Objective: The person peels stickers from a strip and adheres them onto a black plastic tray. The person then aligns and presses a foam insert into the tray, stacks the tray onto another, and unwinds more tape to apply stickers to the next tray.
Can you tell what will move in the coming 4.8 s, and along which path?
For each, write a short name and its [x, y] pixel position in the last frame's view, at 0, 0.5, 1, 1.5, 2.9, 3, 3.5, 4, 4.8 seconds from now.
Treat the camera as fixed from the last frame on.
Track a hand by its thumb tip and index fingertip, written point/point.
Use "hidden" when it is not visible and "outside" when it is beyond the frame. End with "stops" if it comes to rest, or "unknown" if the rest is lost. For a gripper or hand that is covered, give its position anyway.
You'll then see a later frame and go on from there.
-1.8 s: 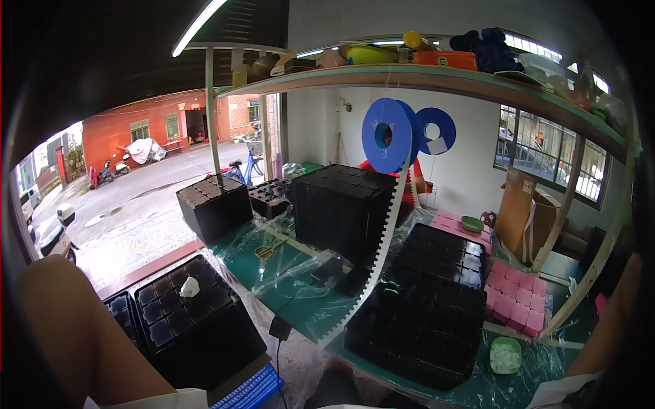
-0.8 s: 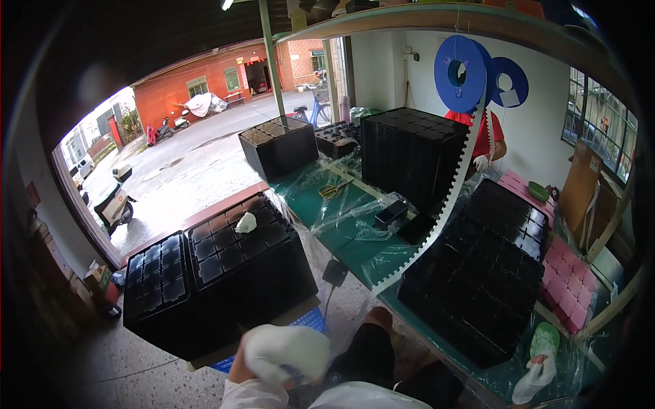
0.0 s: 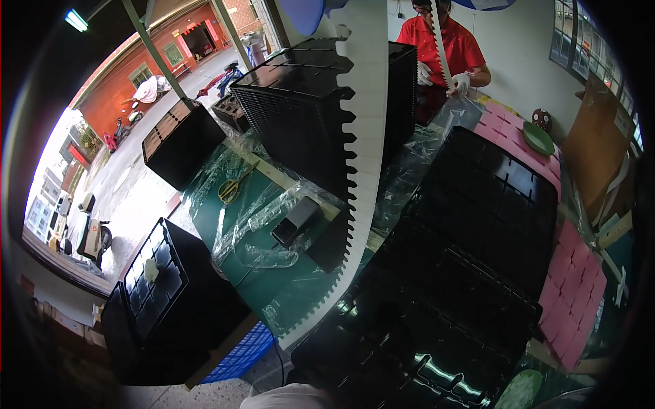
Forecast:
white notched sticker strip: [363, 194] [363, 194] [363, 194] [363, 194] [363, 194] [324, 251] [322, 252] [303, 291] [269, 346]
long white backing ribbon: hidden hidden hidden hidden [285, 355] [288, 356] [291, 356] [280, 351] [281, 399]
black plastic tray: [420, 327] [420, 327] [420, 327] [423, 328] [380, 336] stops
left hand: [415, 353]/[414, 348] [390, 386]/[391, 377] outside [324, 319]/[322, 274] [274, 318]/[282, 308] [285, 320]/[292, 307] [301, 339]/[307, 331] [275, 352]/[294, 348] outside/[295, 393]
right hand: outside [469, 403]/[470, 404] [458, 398]/[461, 401] [458, 402]/[463, 400] outside outside outside outside [297, 402]/[293, 402]

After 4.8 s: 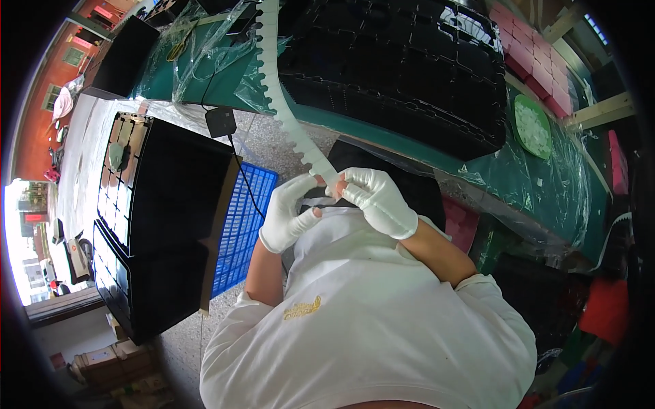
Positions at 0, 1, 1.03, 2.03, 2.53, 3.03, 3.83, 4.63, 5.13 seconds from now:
white notched sticker strip: [274, 92] outside outside outside outside [289, 48] [340, 41] [414, 74] [401, 102]
long white backing ribbon: [313, 202] hidden hidden hidden hidden hidden [300, 169] [316, 183] [306, 207]
black plastic tray: [394, 61] [410, 49] [404, 52] [406, 53] [407, 76] stops
left hand: [330, 211]/[328, 182] [245, 80]/[246, 74] [249, 80]/[250, 75] [263, 66]/[262, 61] [233, 56]/[231, 50] [343, 148]/[339, 135] [384, 201]/[390, 149] [415, 194]/[419, 173] [400, 212]/[399, 209]
right hand: [337, 188]/[331, 196] [483, 164]/[488, 175] [482, 164]/[487, 177] [486, 156]/[489, 165] [491, 156]/[496, 163] [510, 165]/[509, 167] [377, 166]/[386, 137] [424, 191]/[435, 167] [410, 198]/[400, 159]

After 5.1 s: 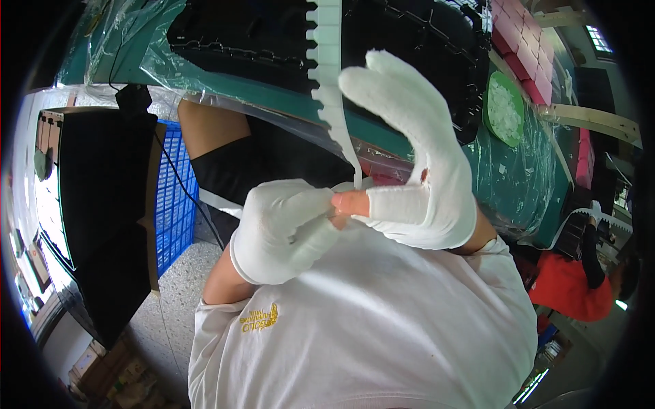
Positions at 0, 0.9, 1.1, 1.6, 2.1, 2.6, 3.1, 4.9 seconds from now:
white notched sticker strip: [327, 87] [349, 32] [348, 48] [349, 36] outside stops
long white backing ribbon: [220, 203] [247, 165] [240, 181] [215, 202] [184, 314] [214, 170] [84, 274] [497, 287]
left hand: [330, 217]/[328, 215] [402, 141]/[397, 154] [398, 154]/[394, 166] [294, 168]/[295, 200] unknown
right hand: [343, 208]/[325, 169] [384, 174]/[400, 109] [384, 185]/[393, 112] [381, 145]/[394, 110] [240, 276]/[235, 266] [205, 200]/[223, 204] [224, 191]/[207, 178] [550, 311]/[551, 307]

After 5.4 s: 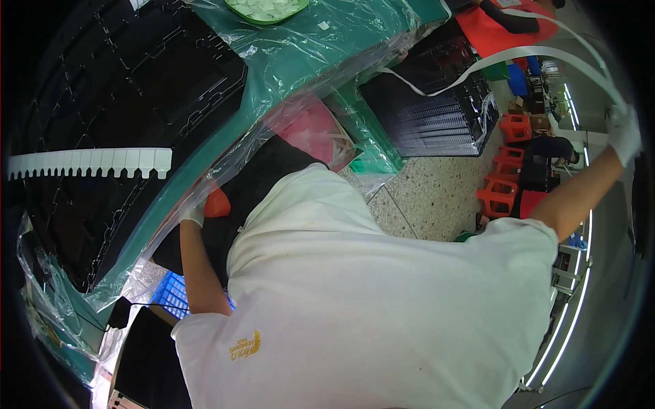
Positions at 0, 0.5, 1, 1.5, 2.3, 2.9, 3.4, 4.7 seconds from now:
white notched sticker strip: [90, 162] [90, 162] [90, 162] [90, 162] [90, 162] [78, 179] [48, 228] [54, 237]
long white backing ribbon: [382, 109] [345, 125] [319, 143] [310, 155] hidden hidden hidden hidden
small white sticker: hidden hidden hidden hidden hidden hidden [215, 184] [171, 88]
left hand: [191, 182]/[194, 174] [206, 201]/[203, 197] [190, 233]/[180, 230] [209, 228]/[200, 222] [102, 332]/[113, 322] [194, 213]/[201, 200] [162, 173]/[172, 174] [129, 203]/[139, 202]

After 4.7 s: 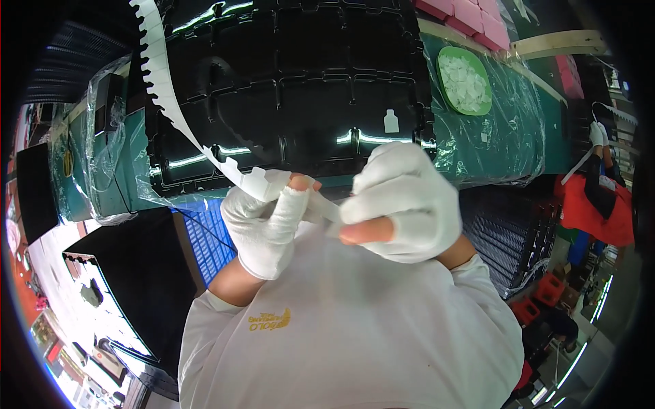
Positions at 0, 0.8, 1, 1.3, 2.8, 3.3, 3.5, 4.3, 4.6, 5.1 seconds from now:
white notched sticker strip: [184, 125] [187, 122] [179, 128] [160, 141] [141, 140] [134, 113] [142, 115] [145, 164] [158, 157] [143, 145]
small white sticker: [334, 227] outside stops
small white sticker: hidden hidden [287, 196] hidden [187, 146] stops
small white sticker: hidden hidden hidden hidden [194, 206] [214, 4] [197, 10] stops
left hand: [304, 181]/[309, 185] [293, 188]/[300, 186] [268, 191]/[282, 186] [228, 212]/[246, 204] [165, 208]/[177, 207] [177, 211]/[196, 214] [176, 214]/[194, 210] [191, 250]/[218, 219] [224, 232]/[251, 198] [229, 247]/[233, 231]
right hand: [351, 224]/[357, 220] [305, 186]/[308, 150] [296, 206]/[299, 196] [250, 210]/[244, 198] [202, 222]/[193, 220] [213, 1]/outside outside [216, 257]/[194, 274] [205, 235]/[210, 251] [233, 245]/[236, 242]

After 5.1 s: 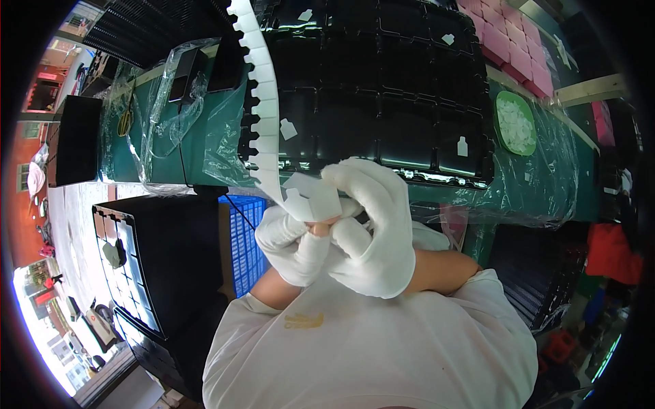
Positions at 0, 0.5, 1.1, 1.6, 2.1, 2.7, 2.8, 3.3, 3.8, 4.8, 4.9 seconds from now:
white notched sticker strip: [266, 107] [223, 80] [207, 64] [202, 72] [199, 73] [200, 57] [197, 61] [199, 51] [210, 27] [220, 14] [217, 21]
small white sticker: [448, 39] [448, 39] [448, 39] [448, 39] [448, 39] [448, 39] [448, 39] [448, 39] [448, 42] [477, 82] [466, 143]
small white sticker: [288, 129] [288, 129] [288, 129] [288, 129] [289, 133] [310, 26] [318, 4] [315, 16] [448, 49] [479, 78] [468, 140]
small white sticker: [305, 15] [305, 15] [305, 15] [305, 15] [305, 15] [305, 15] [305, 15] [309, 15] [446, 46] [480, 75] [468, 139]
left hand: [325, 222]/[330, 209] [149, 169]/[170, 172] [231, 120]/[239, 128] [233, 125]/[239, 136] [233, 125]/[239, 134] [233, 125]/[239, 135] [232, 126]/[238, 135] [234, 125]/[240, 135] [227, 127]/[236, 134] [223, 126]/[230, 130] [218, 128]/[224, 130]
right hand: [319, 225]/[334, 217] [301, 143]/[296, 122] [294, 132]/[282, 112] [304, 129]/[300, 117] [309, 126]/[311, 122] [323, 20]/[323, 18] [330, 11]/[331, 10] [321, 13]/[327, 14] [458, 50]/[455, 46] [483, 84]/[492, 83] [473, 144]/[480, 139]

